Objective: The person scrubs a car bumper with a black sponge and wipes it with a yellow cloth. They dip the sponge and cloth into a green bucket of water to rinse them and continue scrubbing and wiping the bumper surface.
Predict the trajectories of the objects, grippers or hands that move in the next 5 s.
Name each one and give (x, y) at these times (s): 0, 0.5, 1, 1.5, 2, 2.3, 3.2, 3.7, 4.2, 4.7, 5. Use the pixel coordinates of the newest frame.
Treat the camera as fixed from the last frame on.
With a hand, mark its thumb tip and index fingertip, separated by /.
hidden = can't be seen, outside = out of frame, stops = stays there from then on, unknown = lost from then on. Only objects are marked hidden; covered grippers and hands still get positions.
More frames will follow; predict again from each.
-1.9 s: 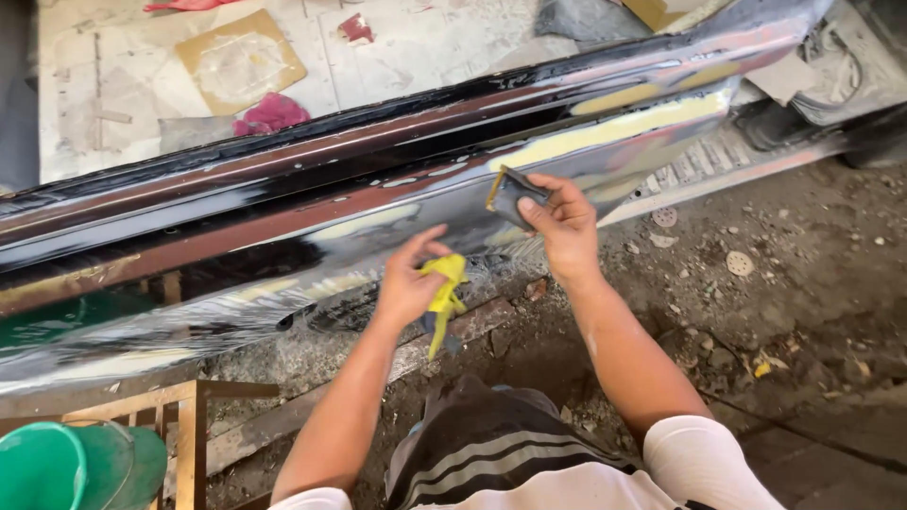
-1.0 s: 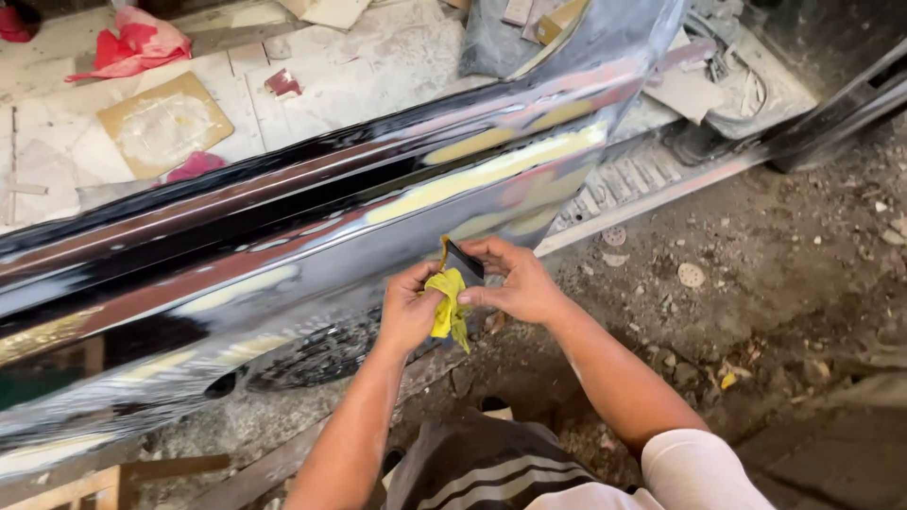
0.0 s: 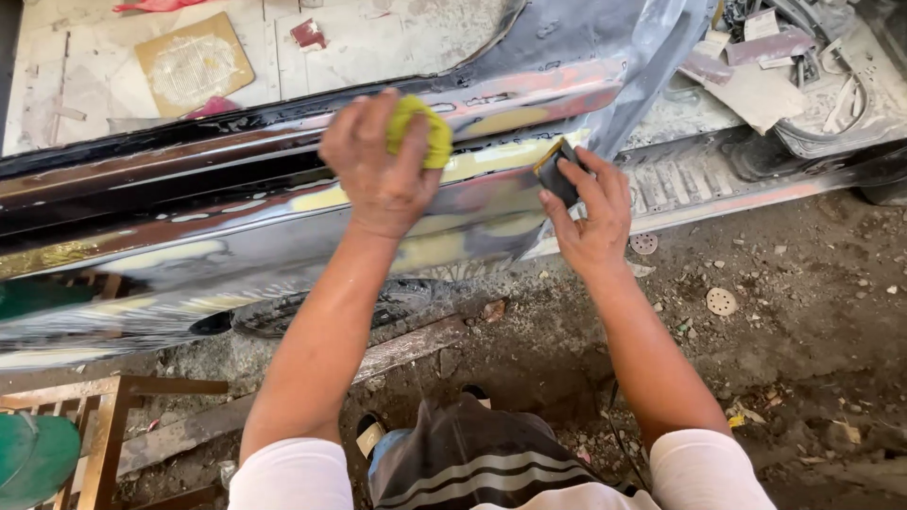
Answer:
yellow cloth: (417, 130) (315, 206) (310, 208) (303, 208) (306, 211) (301, 214) (301, 223) (292, 228) (294, 224) (306, 220) (295, 225)
black sanding sponge: (560, 171) (392, 186) (443, 181) (529, 152) (488, 180) (405, 195) (372, 213) (338, 219) (541, 174) (492, 168) (388, 218)
left hand: (431, 139)/(420, 114) (331, 211)/(316, 190) (329, 212)/(308, 192) (326, 210)/(300, 192) (324, 216)/(301, 197) (322, 217)/(294, 203) (323, 233)/(294, 212) (315, 233)/(284, 216) (319, 232)/(287, 213) (328, 225)/(298, 207) (314, 232)/(289, 215)
right hand: (542, 197)/(562, 165) (404, 216)/(402, 186) (441, 202)/(435, 179) (520, 180)/(518, 153) (499, 191)/(482, 184) (416, 217)/(402, 196) (392, 235)/(365, 212) (357, 241)/(333, 221) (536, 197)/(544, 174) (490, 167)/(497, 165) (392, 224)/(394, 211)

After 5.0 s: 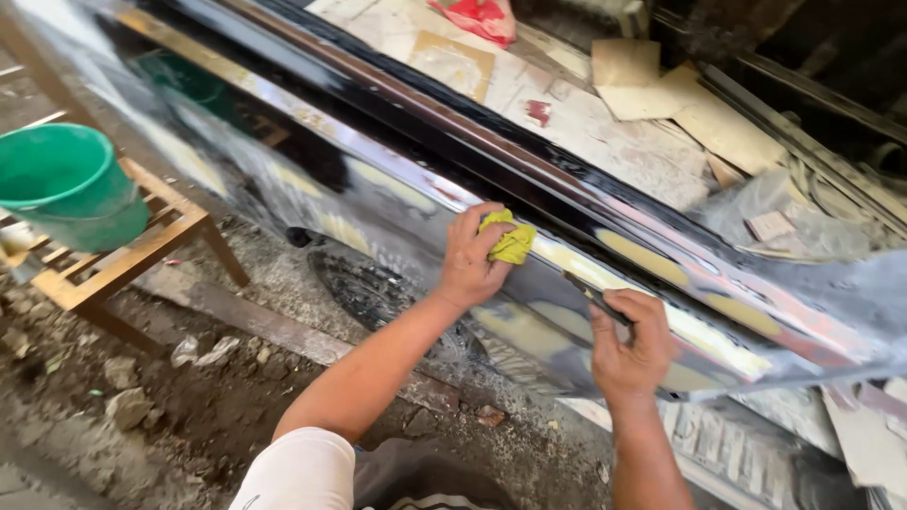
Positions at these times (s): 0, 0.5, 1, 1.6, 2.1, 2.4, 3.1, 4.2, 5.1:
yellow cloth: (507, 237) (415, 242) (170, 223) outside outside outside outside stops
black sanding sponge: (598, 299) (419, 264) (223, 221) outside outside outside (45, 143) (37, 161) (39, 172)
left hand: (512, 252)/(513, 228) (406, 247)/(429, 237) (137, 216)/(167, 202) outside outside outside (33, 185)/(27, 181) (32, 170)/(22, 168) (32, 184)/(28, 178)
right hand: (594, 305)/(609, 300) (410, 288)/(420, 276) (237, 232)/(244, 218) outside outside outside (50, 125)/(49, 134) (38, 143)/(40, 152) (41, 164)/(37, 156)

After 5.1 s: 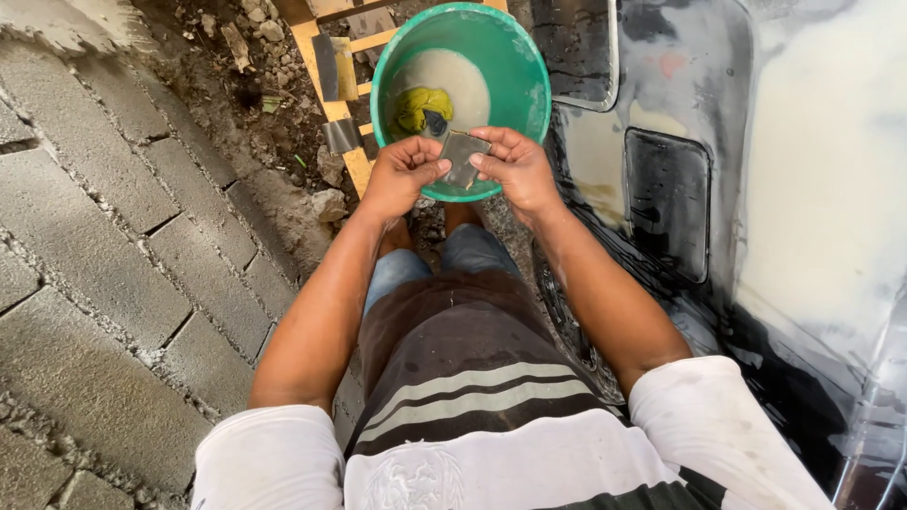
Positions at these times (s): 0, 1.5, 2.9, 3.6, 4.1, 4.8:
yellow cloth: (422, 109) (441, 117) (459, 143) (466, 107) (452, 161) (457, 139)
black sanding sponge: (463, 159) (434, 174) (416, 172) (409, 174) (403, 172) (396, 174)
left hand: (446, 166)/(447, 155) (425, 180)/(419, 181) (409, 177)/(402, 178) (404, 184)/(396, 187) (397, 180)/(393, 183) (389, 183)/(382, 188)
right hand: (476, 158)/(475, 133) (451, 150)/(441, 137) (475, 159)/(465, 128) (470, 149)/(459, 106) (473, 171)/(460, 159) (464, 152)/(456, 123)

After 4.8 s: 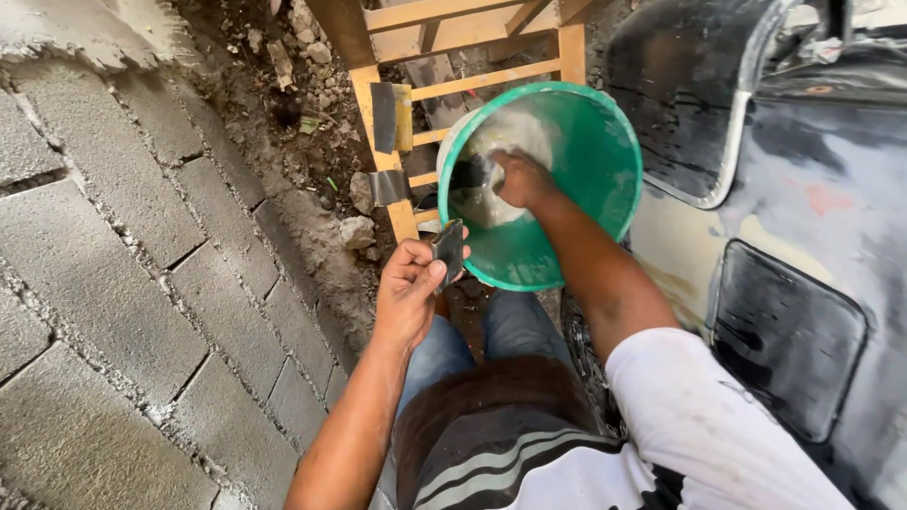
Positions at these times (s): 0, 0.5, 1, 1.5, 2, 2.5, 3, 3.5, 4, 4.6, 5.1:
yellow cloth: (492, 173) (496, 204) (504, 276) (500, 233) (529, 236) (518, 222) (518, 196) (485, 196) (550, 275) (502, 222) (522, 158)
black sanding sponge: (448, 252) (473, 255) (467, 275) (453, 288) (468, 262) (456, 254) (463, 246) (456, 245) (488, 229) (484, 188) (503, 135)
left hand: (441, 263)/(432, 265) (469, 262)/(463, 264) (474, 266)/(465, 277) (452, 276)/(445, 282) (473, 260)/(463, 266) (457, 258)/(450, 264) (462, 252)/(454, 255) (456, 256)/(447, 257) (495, 229)/(483, 241) (496, 190)/(485, 203) (510, 136)/(492, 151)
right hand: (499, 188)/(493, 155) (497, 249)/(510, 226) (523, 267)/(523, 254) (501, 240)/(507, 224) (545, 238)/(550, 229) (533, 220)/(533, 212) (552, 205)/(554, 183) (499, 225)/(502, 184) (577, 296)/(572, 275) (527, 170)/(504, 183) (538, 116)/(537, 111)

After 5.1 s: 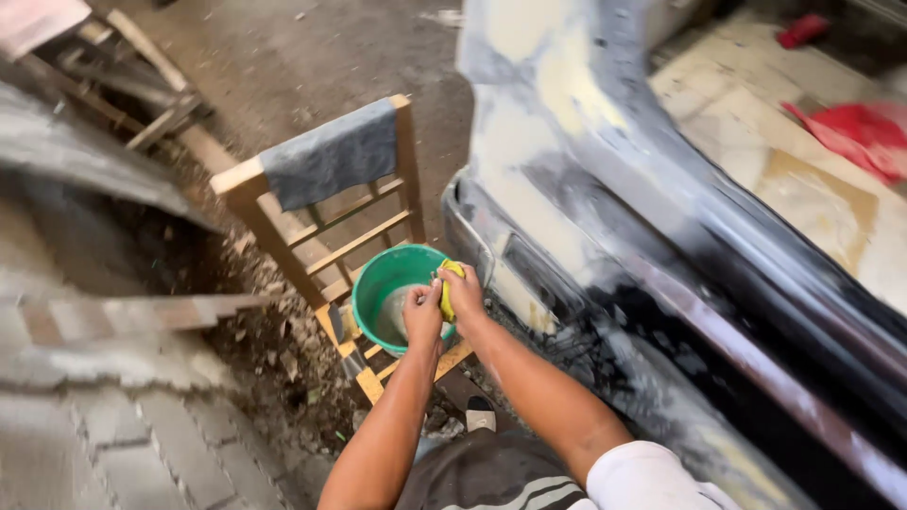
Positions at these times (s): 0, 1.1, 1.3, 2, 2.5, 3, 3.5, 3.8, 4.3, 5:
yellow cloth: (449, 288) outside outside outside outside outside outside outside outside outside
black sanding sponge: (434, 283) outside outside outside outside outside outside outside outside outside
left hand: (437, 282)/(434, 293) outside outside outside outside outside outside outside outside outside
right hand: (442, 267)/(444, 265) outside outside outside outside outside outside outside outside outside

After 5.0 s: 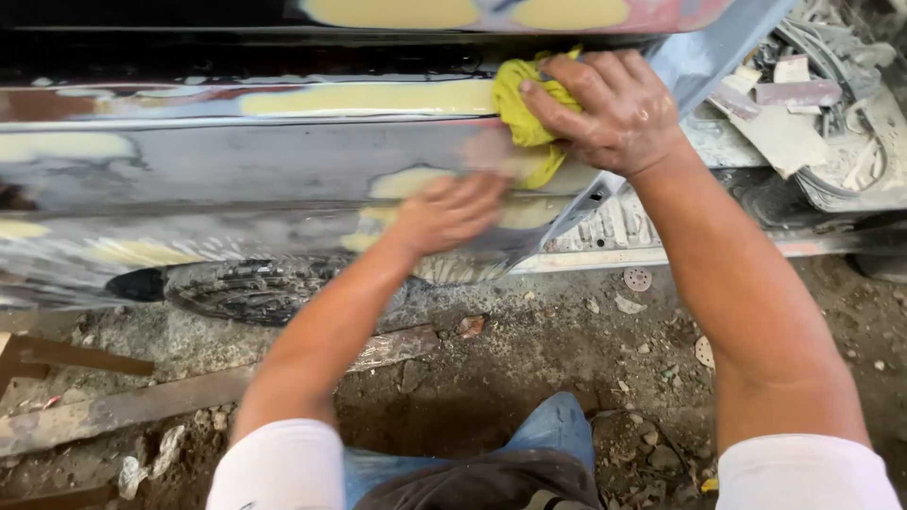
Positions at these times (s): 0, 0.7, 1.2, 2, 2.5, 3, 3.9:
yellow cloth: (531, 105) (535, 96) (545, 105) (554, 92) (556, 85) stops
black sanding sponge: (489, 187) (572, 184) (470, 187) (481, 146) (524, 137) (480, 160) (528, 216)
left hand: (464, 226)/(496, 212) (549, 214)/(579, 203) (435, 209)/(472, 202) (442, 151)/(492, 155) (516, 159)/(525, 153) (478, 173)/(474, 178) (500, 221)/(538, 223)
right hand: (553, 112)/(524, 88) (554, 124)/(532, 77) (570, 127)/(546, 76) (568, 109)/(555, 66) (567, 97)/(558, 56) (560, 100)/(566, 46) (567, 104)/(564, 56)

